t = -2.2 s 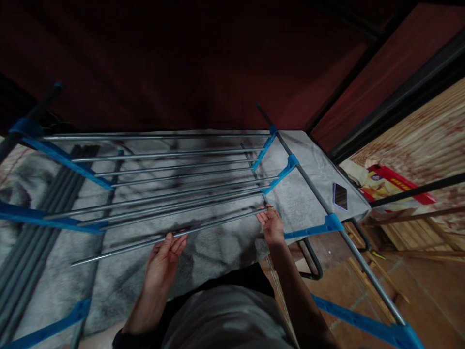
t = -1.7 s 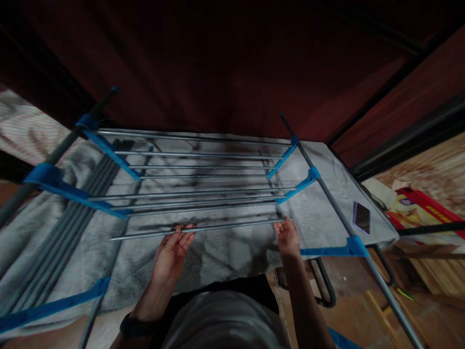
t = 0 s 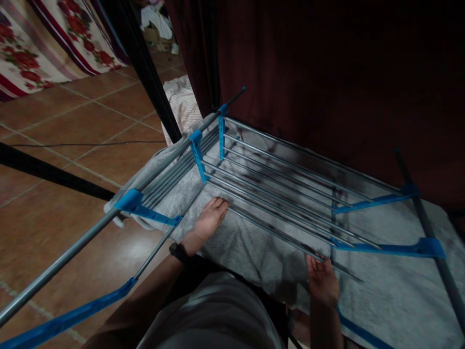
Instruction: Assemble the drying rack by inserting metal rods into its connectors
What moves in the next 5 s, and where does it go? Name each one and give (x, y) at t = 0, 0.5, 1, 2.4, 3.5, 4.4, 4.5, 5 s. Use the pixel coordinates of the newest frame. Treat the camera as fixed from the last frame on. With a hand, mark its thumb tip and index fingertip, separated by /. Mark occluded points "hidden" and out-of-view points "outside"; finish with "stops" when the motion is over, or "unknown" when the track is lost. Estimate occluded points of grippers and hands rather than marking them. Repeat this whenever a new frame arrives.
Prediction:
gray metal rod: (278, 236) (273, 233) (271, 234) (260, 228) (258, 227) (254, 232) stops
left hand: (228, 211)/(232, 209) (232, 217)/(241, 217) (245, 228)/(253, 230) (236, 225)/(247, 224) (243, 228)/(241, 222) (235, 230)/(237, 227) (235, 230)/(238, 226) (242, 232)/(240, 228)
right hand: (326, 259)/(324, 259) (323, 258)/(319, 258) (317, 258)/(318, 254) (321, 255)/(322, 253) (332, 258)/(334, 257) (330, 262)/(329, 265) (332, 261)/(331, 264) (344, 260)/(340, 264)

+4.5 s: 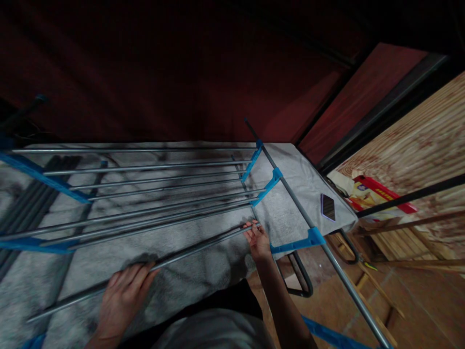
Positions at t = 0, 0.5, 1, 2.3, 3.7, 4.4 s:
gray metal rod: (177, 255) (174, 258) (183, 254) (199, 244) (191, 242) (190, 245)
left hand: (152, 276)/(155, 268) (159, 272)/(157, 268) (174, 261)/(174, 258) (143, 266)/(153, 256) (143, 263)/(150, 255) (90, 272)/(89, 267)
right hand: (252, 223)/(254, 224) (256, 217)/(257, 221) (216, 238)/(217, 238) (229, 234)/(231, 232) (240, 227)/(241, 227) (261, 224)/(260, 223)

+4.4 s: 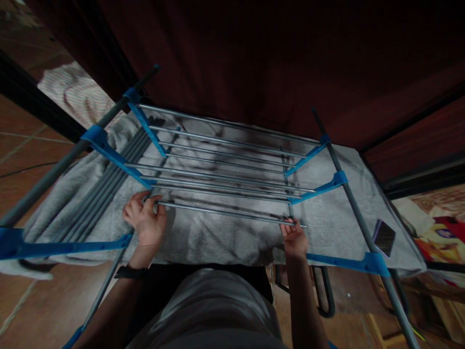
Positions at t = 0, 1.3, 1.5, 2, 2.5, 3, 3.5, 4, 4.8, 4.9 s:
gray metal rod: (228, 214) (173, 185) (186, 183) (248, 166) (215, 204) (204, 213) (211, 215) (231, 217) (237, 217) (236, 217)
left hand: (161, 204)/(161, 201) (204, 199)/(198, 179) (219, 201)/(214, 181) (208, 203)/(215, 189) (201, 210)/(207, 206) (202, 218)/(211, 214) (203, 218)/(207, 215) (194, 219)/(199, 219) (175, 213)/(175, 209) (176, 214)/(173, 210)
right hand: (297, 222)/(295, 221) (261, 216)/(263, 214) (243, 218)/(245, 217) (245, 223)/(246, 220) (259, 221)/(260, 216) (275, 218)/(278, 216) (281, 216)/(285, 221) (296, 218)/(296, 223) (300, 215)/(301, 222) (300, 218)/(302, 221)

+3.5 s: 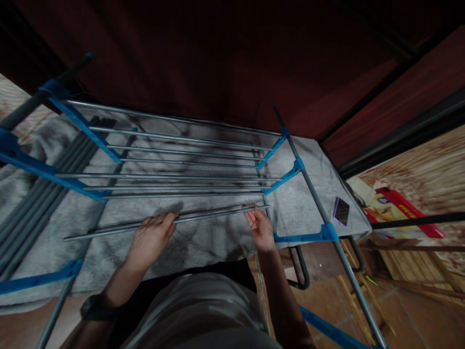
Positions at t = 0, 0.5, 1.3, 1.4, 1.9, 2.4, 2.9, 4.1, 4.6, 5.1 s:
gray metal rod: (182, 219) (205, 218) (211, 217) (211, 217) (210, 214) (208, 215) (203, 214) (182, 208) (179, 213) (190, 210)
left hand: (173, 225)/(177, 220) (163, 228)/(170, 226) (138, 225)/(137, 221) (138, 225)/(134, 222) (112, 217)/(112, 215) (110, 216)/(107, 220) (97, 211)/(100, 222) (151, 209)/(152, 204) (78, 203)/(92, 198) (54, 210)/(68, 202)
right hand: (255, 208)/(259, 213) (269, 208)/(270, 212) (273, 205)/(274, 211) (273, 207)/(275, 210) (274, 211)/(275, 210) (273, 212)/(275, 209) (272, 210)/(279, 207) (267, 216)/(270, 214) unknown

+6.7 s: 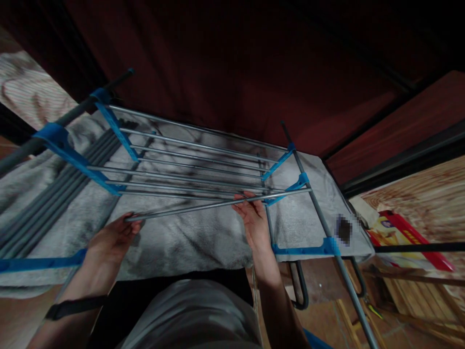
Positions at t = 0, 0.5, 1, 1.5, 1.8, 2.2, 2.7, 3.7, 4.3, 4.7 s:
gray metal rod: (222, 204) (250, 198) (223, 202) (198, 214) (198, 216) (158, 178) (246, 176) (201, 211) (209, 217) (192, 217)
left hand: (131, 225)/(131, 217) (160, 222)/(159, 215) (146, 214)/(139, 213) (166, 214)/(161, 216) (187, 217)/(188, 214) (189, 199)/(195, 197) (255, 191)/(256, 178) (203, 217)/(212, 210) (178, 220)/(187, 215) (158, 222)/(162, 219)
right hand: (245, 202)/(247, 195) (242, 199)/(244, 195) (226, 201)/(227, 200) (213, 213)/(215, 212) (226, 217)/(228, 218) (218, 217)/(213, 223) (213, 222)/(214, 211) (227, 219)/(230, 213) (246, 217)/(247, 216) (260, 215)/(263, 215)

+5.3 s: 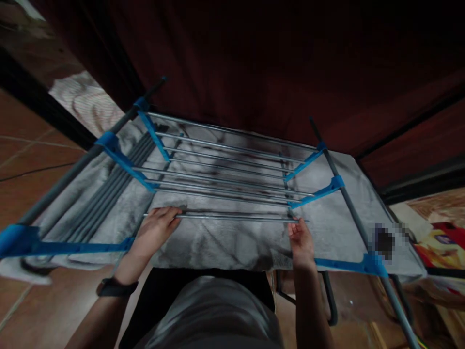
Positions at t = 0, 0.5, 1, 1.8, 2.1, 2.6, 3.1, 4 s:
gray metal rod: (228, 217) (232, 217) (232, 218) (234, 219) (234, 217) (229, 216) (227, 215) (219, 213)
left hand: (178, 218)/(181, 217) (180, 220)/(189, 216) (176, 219)/(183, 219) (171, 216)/(172, 212) (171, 214)/(171, 211) (168, 209)/(161, 208) (159, 206)/(153, 207) (205, 211)/(199, 211)
right hand: (299, 218)/(300, 223) (297, 221)/(299, 223) (296, 223)/(298, 224) (298, 222)/(300, 221) (299, 219)/(301, 221) (300, 220)/(301, 222) (298, 220)/(299, 222) (258, 219)/(262, 220)

